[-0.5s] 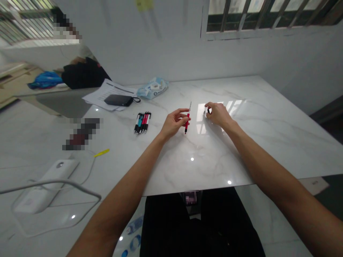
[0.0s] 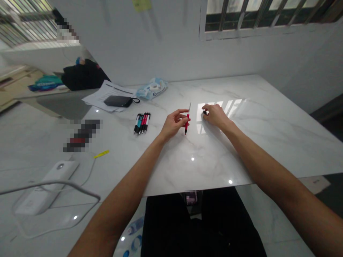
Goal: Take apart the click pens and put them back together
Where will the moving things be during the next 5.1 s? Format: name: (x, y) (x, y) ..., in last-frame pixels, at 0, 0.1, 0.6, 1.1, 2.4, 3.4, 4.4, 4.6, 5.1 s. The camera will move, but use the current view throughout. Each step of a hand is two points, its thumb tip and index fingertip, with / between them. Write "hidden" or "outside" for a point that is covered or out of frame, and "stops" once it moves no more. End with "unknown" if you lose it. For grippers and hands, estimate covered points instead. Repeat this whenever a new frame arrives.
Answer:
red click pen barrel: (187, 124) (187, 124) (183, 124) (177, 116) (200, 109) (192, 113) (203, 106) (205, 102) (217, 107)
thin pen ink refill: (190, 109) (189, 108) (194, 106) (188, 120) (209, 120) hidden (209, 120) stops
left hand: (190, 119)/(189, 112) (190, 119)/(188, 112) (187, 119)/(187, 116) (188, 115)/(184, 117) (201, 115)/(200, 113) (190, 107)/(192, 101) (198, 112)/(194, 111) (196, 112)/(194, 111) (197, 121)/(196, 121)
right hand: (206, 115)/(202, 109) (202, 112)/(200, 108) (192, 105)/(191, 107) (187, 120)/(185, 122) (209, 116)/(206, 115) (193, 116)/(194, 113) (200, 99)/(200, 98) (204, 99)/(204, 95) (215, 108)/(214, 108)

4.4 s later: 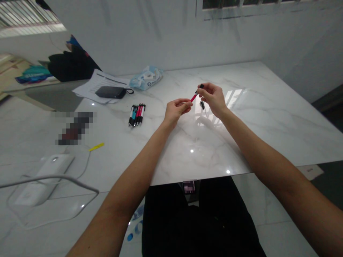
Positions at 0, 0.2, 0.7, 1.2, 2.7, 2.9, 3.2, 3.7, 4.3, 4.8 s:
red click pen barrel: (196, 94) (198, 90) (211, 96) (209, 103) hidden (203, 109) stops
blue click pen barrel: (134, 114) (134, 114) (134, 114) (134, 114) hidden (138, 106) (167, 114) (174, 112) (178, 113) (179, 113)
black pen grip section: hidden hidden hidden hidden hidden hidden (165, 121) (175, 116) (187, 109) (187, 108)
left hand: (194, 102)/(190, 102) (192, 103)/(190, 102) (193, 112)/(192, 112) (199, 110)/(202, 110) (134, 107)/(133, 99) (138, 101)/(138, 92) (170, 107)/(171, 107) (183, 112)/(183, 112) (186, 111)/(189, 109) (184, 110)/(188, 110)
right hand: (196, 88)/(196, 88) (200, 88)/(200, 84) (212, 98)/(210, 98) (209, 106)/(208, 104) (201, 104)/(199, 104) (193, 110)/(189, 108) (178, 128)/(173, 120) (181, 113)/(184, 113) (190, 100)/(200, 111) (189, 104)/(192, 108)

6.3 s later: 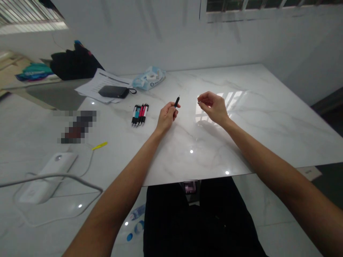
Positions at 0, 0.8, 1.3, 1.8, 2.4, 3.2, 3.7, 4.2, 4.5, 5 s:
black pen grip section: (177, 101) (175, 98) (177, 97) (175, 96) (175, 96) (176, 96) (177, 95) (189, 70) (197, 94) (192, 108)
left hand: (177, 106)/(180, 107) (178, 106)/(175, 105) (181, 106)/(176, 104) (178, 103)/(175, 103) (178, 104)/(175, 102) (178, 104)/(175, 102) (179, 104)/(176, 102) (178, 105)/(177, 100) (176, 106)/(175, 102) (176, 107)/(176, 104)
right hand: (200, 103)/(199, 100) (188, 111)/(187, 106) (171, 101)/(181, 102) (170, 104)/(173, 101) (172, 102)/(171, 92) (172, 101)/(171, 92) (173, 100)/(173, 91) (184, 69)/(185, 62) (195, 94)/(193, 90) (194, 109)/(191, 105)

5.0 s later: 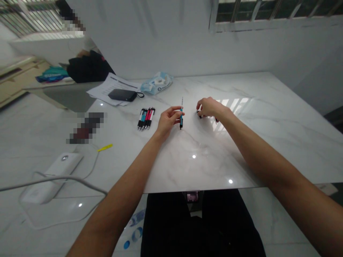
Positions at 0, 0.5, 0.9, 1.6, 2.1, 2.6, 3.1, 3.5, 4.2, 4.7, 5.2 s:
blue click pen barrel: (181, 119) (182, 118) (185, 118) (169, 112) (175, 113) (163, 108) (159, 108) (171, 112) (189, 112) (191, 114) (193, 113)
thin pen ink refill: (182, 104) (183, 102) (184, 103) (183, 96) (184, 101) (181, 105) (181, 114) hidden hidden hidden hidden
left hand: (183, 112)/(182, 108) (184, 112)/(183, 108) (187, 112)/(183, 110) (179, 104)/(176, 107) (186, 109)/(182, 113) (176, 100)/(174, 102) (172, 98)/(168, 100) (180, 111)/(179, 112) (194, 114)/(192, 114) (195, 116)/(195, 116) (198, 114)/(197, 115)
right hand: (201, 115)/(197, 110) (196, 116)/(192, 106) (180, 108)/(182, 107) (179, 92)/(181, 94) (178, 102)/(182, 102) (176, 108)/(179, 107) (180, 115)/(179, 113) (205, 110)/(202, 105) (202, 122)/(199, 115) stops

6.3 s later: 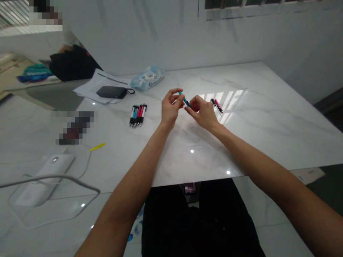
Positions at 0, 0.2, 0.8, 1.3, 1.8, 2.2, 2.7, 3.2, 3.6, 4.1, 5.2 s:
blue click pen barrel: (185, 100) (188, 99) (201, 98) (197, 94) (197, 99) (196, 103) (197, 106) (197, 111) (194, 111) (195, 108) (195, 108)
left hand: (186, 92)/(183, 89) (182, 92)/(182, 94) (194, 106)/(192, 103) (188, 107)/(186, 106) (187, 111)/(187, 111) (185, 114)/(187, 113) (187, 115)/(188, 115) (189, 114)/(190, 115) (189, 112)/(189, 113) (143, 109)/(140, 106) (129, 96)/(124, 102)
right hand: (185, 108)/(191, 108) (188, 98)/(194, 103) (203, 84)/(203, 91) (199, 95)/(199, 94) (198, 101)/(196, 93) (197, 105)/(195, 101) (199, 109)/(195, 105) (199, 115)/(196, 112) (197, 114)/(194, 111) (196, 112)/(193, 108) (191, 110)/(189, 110)

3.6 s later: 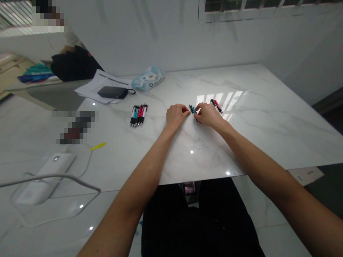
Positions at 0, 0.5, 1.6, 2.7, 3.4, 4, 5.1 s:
blue click pen with black grip: hidden hidden (126, 91) (177, 111) (179, 114) (179, 112) (191, 120)
left hand: (190, 112)/(189, 114) (144, 109)/(141, 106) (130, 96)/(125, 102) (182, 113)/(183, 113) (183, 114)/(177, 124) (184, 111)/(176, 123) (197, 124)/(198, 118)
right hand: (197, 115)/(194, 111) (196, 112)/(193, 108) (191, 110)/(190, 111) (182, 105)/(195, 115) (183, 107)/(191, 113) (182, 110)/(186, 108) (204, 95)/(205, 94)

